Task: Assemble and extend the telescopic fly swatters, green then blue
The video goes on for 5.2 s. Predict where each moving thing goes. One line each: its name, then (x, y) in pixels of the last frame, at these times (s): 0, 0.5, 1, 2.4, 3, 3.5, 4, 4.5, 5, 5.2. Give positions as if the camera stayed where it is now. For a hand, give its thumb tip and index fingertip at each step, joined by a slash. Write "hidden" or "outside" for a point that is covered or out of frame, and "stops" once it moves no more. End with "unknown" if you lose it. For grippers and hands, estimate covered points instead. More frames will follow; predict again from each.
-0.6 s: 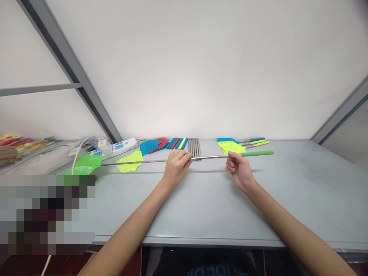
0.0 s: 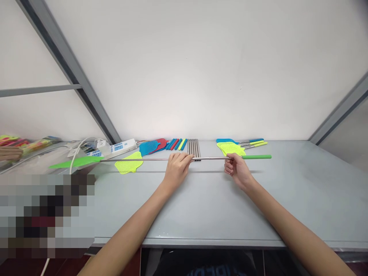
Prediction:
green telescopic fly swatter: (164, 159) (165, 166) (169, 163) (163, 162) (162, 163) (160, 166) (165, 167) (171, 168) (177, 168) (186, 164)
left hand: (191, 161)/(195, 158) (197, 167)/(203, 163) (204, 167)/(207, 164) (199, 160)/(195, 166) (202, 160)/(191, 167) (201, 163)/(190, 169) (207, 168)/(195, 172) (210, 171)/(197, 175) (210, 171)/(199, 173) (205, 166)/(197, 168)
right hand: (228, 154)/(233, 162) (221, 162)/(224, 169) (220, 160)/(226, 170) (231, 155)/(241, 163) (233, 154)/(244, 161) (231, 155)/(241, 162) (217, 160)/(226, 172) (212, 167)/(221, 178) (213, 167)/(220, 178) (220, 162)/(228, 174)

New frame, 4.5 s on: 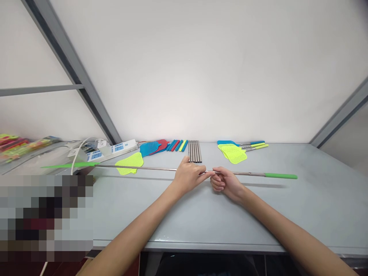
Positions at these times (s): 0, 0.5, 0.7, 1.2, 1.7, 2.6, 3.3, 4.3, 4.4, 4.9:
green telescopic fly swatter: (172, 169) (178, 169) (188, 166) (195, 166) (224, 170) (242, 169) (247, 172) (248, 183) stops
left hand: (212, 172)/(198, 177) (212, 173)/(200, 175) (206, 168)/(199, 170) (203, 167)/(202, 169) (207, 173)/(206, 171) (199, 170)/(193, 174) (203, 174)/(198, 176) (208, 184)/(201, 187) (208, 185)/(202, 188) (210, 184)/(207, 187)
right hand: (214, 169)/(222, 180) (215, 169)/(222, 180) (222, 164)/(229, 176) (227, 158)/(232, 172) (219, 164)/(227, 175) (219, 165)/(225, 174) (215, 168)/(219, 180) (210, 176)/(214, 202) (210, 177)/(214, 204) (209, 175)/(211, 205)

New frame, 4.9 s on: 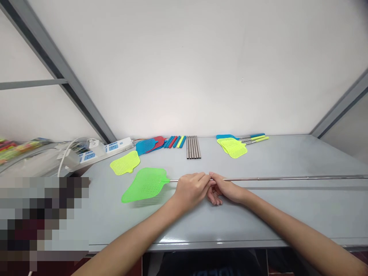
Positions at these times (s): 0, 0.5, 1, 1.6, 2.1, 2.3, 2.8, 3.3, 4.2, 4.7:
green telescopic fly swatter: (249, 179) (252, 167) (255, 159) (254, 163) (254, 164) (254, 166) (256, 169) (258, 171) (262, 174) (261, 172)
left hand: (210, 181)/(207, 185) (208, 176)/(207, 176) (202, 169)/(203, 170) (196, 170)/(193, 176) (200, 176)/(197, 180) (201, 177)/(198, 181) (203, 181)/(203, 184) (206, 184)/(207, 186) (205, 173)/(200, 174) (204, 174)/(202, 176)
right hand: (209, 172)/(212, 202) (211, 165)/(223, 175) (225, 152)/(234, 166) (218, 161)/(222, 178) (218, 166)/(221, 186) (216, 166)/(219, 189) (214, 170)/(215, 195) (212, 172)/(212, 200) (212, 166)/(210, 185) (211, 167)/(209, 183)

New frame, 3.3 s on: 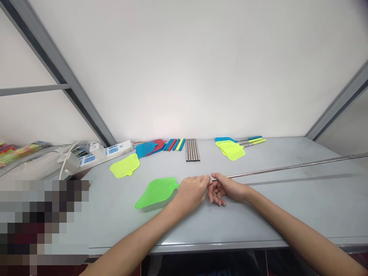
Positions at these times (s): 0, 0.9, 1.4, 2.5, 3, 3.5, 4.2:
left hand: (206, 186)/(206, 188) (204, 175)/(199, 176) (203, 177)/(201, 178) (199, 175)/(201, 176) (195, 173)/(200, 173) (195, 173)/(199, 169) (194, 172)/(196, 169)
right hand: (211, 174)/(212, 202) (211, 168)/(210, 187) (210, 169)/(208, 185) (210, 168)/(209, 184) (211, 167)/(210, 180) stops

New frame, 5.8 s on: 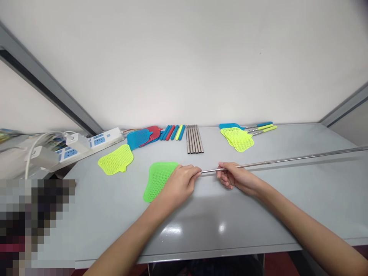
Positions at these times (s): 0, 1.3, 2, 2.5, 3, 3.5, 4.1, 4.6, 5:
green telescopic fly swatter: (262, 163) (262, 163) (259, 151) (250, 153) (246, 154) (246, 154) (250, 155) stops
left hand: (199, 174)/(203, 178) (198, 172)/(199, 181) (197, 171)/(199, 179) (189, 168)/(191, 173) (190, 169)/(192, 175) (190, 168)/(191, 173) (189, 166)/(190, 171) (186, 168)/(189, 172) (189, 167)/(193, 169)
right hand: (219, 163)/(219, 178) (219, 161)/(225, 177) (231, 151)/(241, 167) (230, 151)/(238, 165) (232, 151)/(240, 164) (233, 151)/(237, 164) (237, 149)/(239, 163) (235, 149)/(235, 164) (230, 148)/(228, 161)

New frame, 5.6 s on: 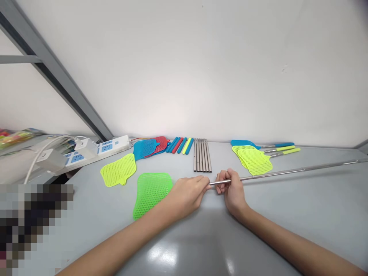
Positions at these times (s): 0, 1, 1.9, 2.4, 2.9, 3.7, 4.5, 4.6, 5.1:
green telescopic fly swatter: (265, 176) (266, 188) (264, 182) (263, 180) (265, 180) (264, 180) (263, 177) stops
left hand: (208, 187)/(204, 193) (173, 158)/(164, 142) (174, 161)/(158, 148) (170, 159)/(158, 152) (174, 165)/(165, 163) (180, 163)/(176, 159) (178, 169)/(189, 171) stops
right hand: (226, 168)/(223, 186) (227, 167)/(228, 184) (231, 168)/(232, 186) (234, 168)/(235, 185) (239, 169)/(241, 185) stops

